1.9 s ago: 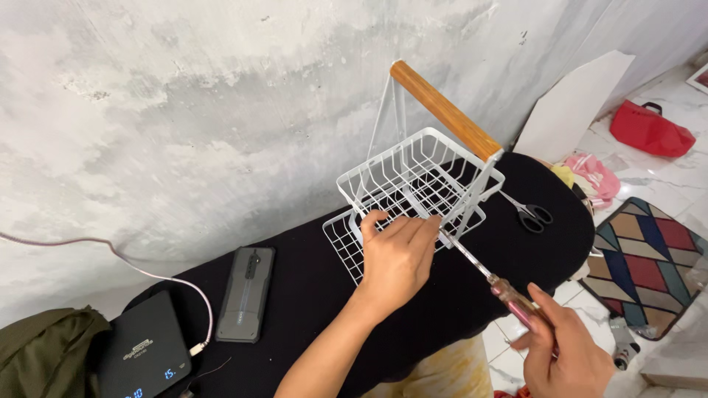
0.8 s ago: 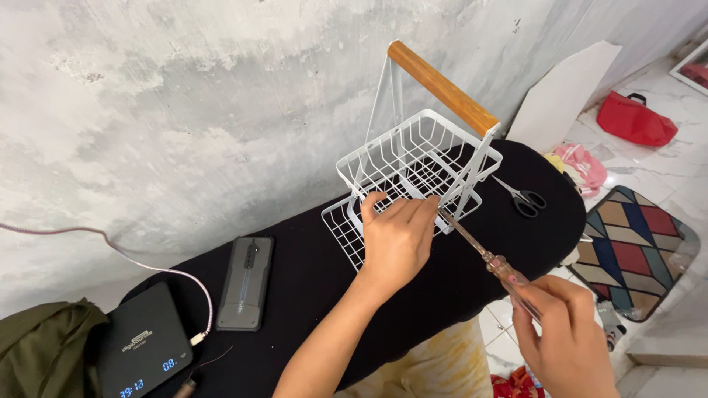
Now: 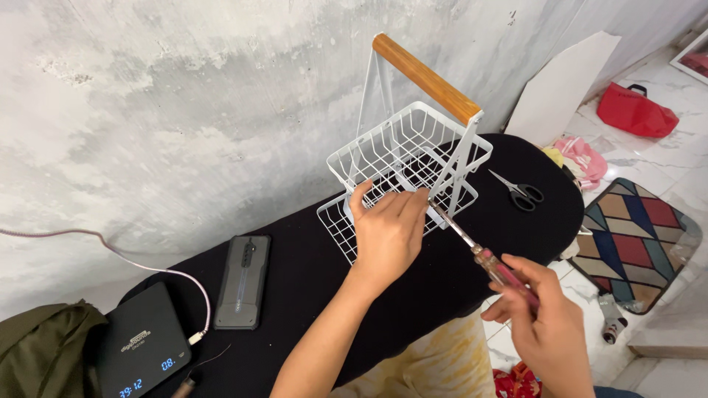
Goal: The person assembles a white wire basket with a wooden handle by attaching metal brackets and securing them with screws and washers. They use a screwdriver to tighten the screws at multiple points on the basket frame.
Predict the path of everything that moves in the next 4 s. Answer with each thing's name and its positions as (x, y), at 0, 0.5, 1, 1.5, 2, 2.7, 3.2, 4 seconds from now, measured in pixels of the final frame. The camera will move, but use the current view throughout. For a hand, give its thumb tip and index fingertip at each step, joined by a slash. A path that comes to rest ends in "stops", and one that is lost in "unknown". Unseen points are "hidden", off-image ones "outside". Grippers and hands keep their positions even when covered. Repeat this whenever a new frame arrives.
white wire basket with wooden handle: (409, 156) (404, 168) (407, 162) (407, 162) (408, 161) (408, 160) (403, 158) (394, 164)
pink-handled screwdriver: (485, 256) (484, 261) (484, 263) (489, 258) (494, 257) (495, 259) (475, 292) (435, 277)
left hand: (424, 206)/(427, 193) (424, 206)/(426, 196) (424, 207)/(428, 199) (425, 207)/(426, 198) (426, 207)/(429, 198) (427, 207)/(430, 198) (423, 204)/(421, 192) (388, 213)/(368, 164)
right hand: (503, 290)/(510, 262) (505, 311)/(497, 275) (495, 301)/(504, 265) (501, 288)/(516, 268) (517, 289)/(521, 259) (533, 284)/(527, 258) (494, 316)/(496, 285) (404, 304)/(406, 289)

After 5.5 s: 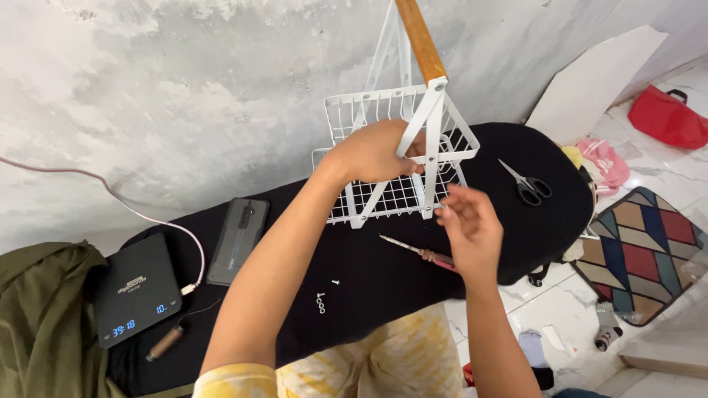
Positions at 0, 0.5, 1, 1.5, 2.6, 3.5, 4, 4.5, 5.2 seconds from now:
small silver screw: (445, 205) (437, 186) (452, 184) (432, 159) stops
left hand: (422, 172)/(431, 154) (422, 165)/(425, 151) (427, 161)/(422, 162) (423, 159)/(422, 163) (413, 165)/(413, 133) (299, 172)/(294, 157) (298, 171)/(296, 159) (419, 174)/(386, 147) (425, 166)/(394, 164)
right hand: (444, 210)/(450, 194) (434, 187)/(435, 176) (447, 186)/(462, 174) (433, 165)/(437, 160) (426, 163)/(438, 152) (333, 291)/(329, 276) (314, 299)/(312, 294) (462, 197)/(466, 197) (427, 160)/(418, 151)

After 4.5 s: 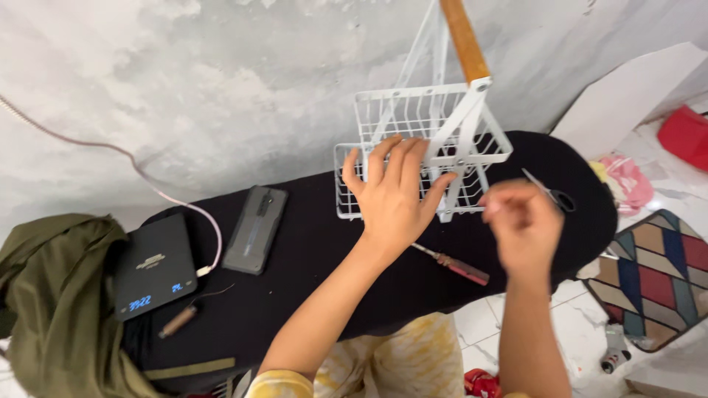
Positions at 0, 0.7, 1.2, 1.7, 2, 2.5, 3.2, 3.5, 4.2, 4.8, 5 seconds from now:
pink-handled screwdriver: (444, 260) (444, 260) (444, 260) (444, 260) (444, 260) (444, 260) (444, 260) (444, 260) (444, 260) (478, 256) (520, 246)
left hand: (452, 173)/(422, 143) (458, 165)/(426, 161) (456, 167)/(425, 164) (457, 168)/(423, 163) (455, 166)/(424, 162) (457, 167)/(424, 164) (456, 165)/(424, 164) (454, 166)/(422, 164) (464, 161)/(436, 154) (456, 160)/(461, 151) (458, 157)/(465, 149)
right hand: (492, 200)/(497, 201) (458, 160)/(449, 150) (460, 159)/(449, 152) (457, 160)/(455, 159) (455, 160)/(451, 157) (454, 143)/(447, 149) (456, 151)/(447, 151) (460, 143)/(450, 145) (472, 229)/(479, 225) (478, 261)/(484, 246) (519, 270)/(535, 249)

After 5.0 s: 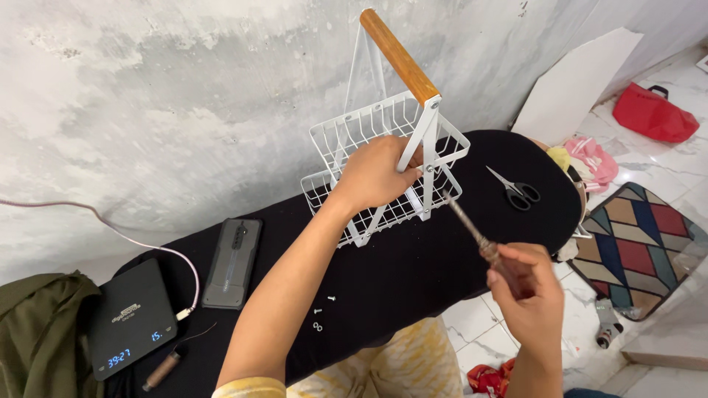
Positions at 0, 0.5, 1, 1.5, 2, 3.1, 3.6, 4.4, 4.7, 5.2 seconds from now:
pink-handled screwdriver: (488, 250) (487, 231) stops
right hand: (490, 274)/(501, 252) (490, 247)/(502, 225) (490, 243)/(505, 228) (496, 260)/(509, 249) (493, 266)/(513, 252) (496, 267)/(512, 250) (485, 267)/(511, 251) (503, 258)/(519, 246) (493, 260)/(518, 239) (502, 255)/(511, 246)

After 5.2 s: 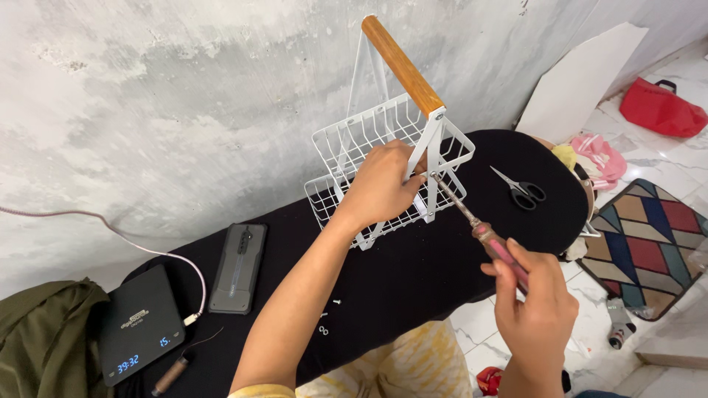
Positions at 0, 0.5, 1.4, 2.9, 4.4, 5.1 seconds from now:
white wire basket with wooden handle: (393, 148) (391, 148) (385, 149) (378, 148) (416, 156) (385, 162)
left hand: (421, 180)/(426, 174) (420, 178)/(424, 169) (418, 181)/(425, 171) (416, 173)/(416, 171) (307, 171)/(291, 136) (354, 191)/(334, 175)
right hand: (502, 255)/(511, 245) (482, 262)/(506, 242) (506, 254)/(496, 222) (485, 254)/(485, 234) (467, 193)/(457, 210) (432, 128)/(419, 141)

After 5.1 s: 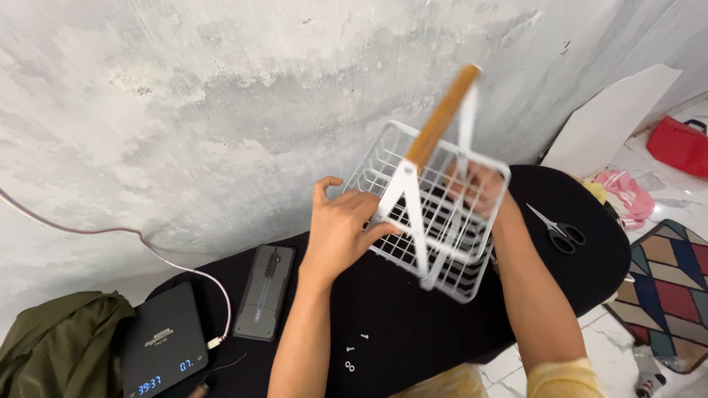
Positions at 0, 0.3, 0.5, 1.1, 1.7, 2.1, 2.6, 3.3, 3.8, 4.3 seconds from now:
white wire basket with wooden handle: (426, 197) (421, 178) (423, 179) (428, 179) (430, 179) (428, 180) (425, 180) (425, 179) stops
left hand: (400, 228)/(381, 210) (416, 215)/(394, 204) (412, 230)/(397, 205) (397, 213)/(397, 217) (400, 214)/(400, 219) (397, 215)/(395, 219) (399, 216)/(397, 217) (403, 216)/(399, 217) (408, 213)/(402, 212) (407, 212)/(403, 210)
right hand: (471, 163)/(457, 174) (513, 157)/(507, 154) (474, 218)/(478, 217) (423, 240)/(429, 244) (403, 235)/(412, 233) (401, 236)/(409, 235) (398, 236)/(405, 234) (399, 236)/(406, 231) (451, 222)/(457, 218) (451, 221)/(458, 220)

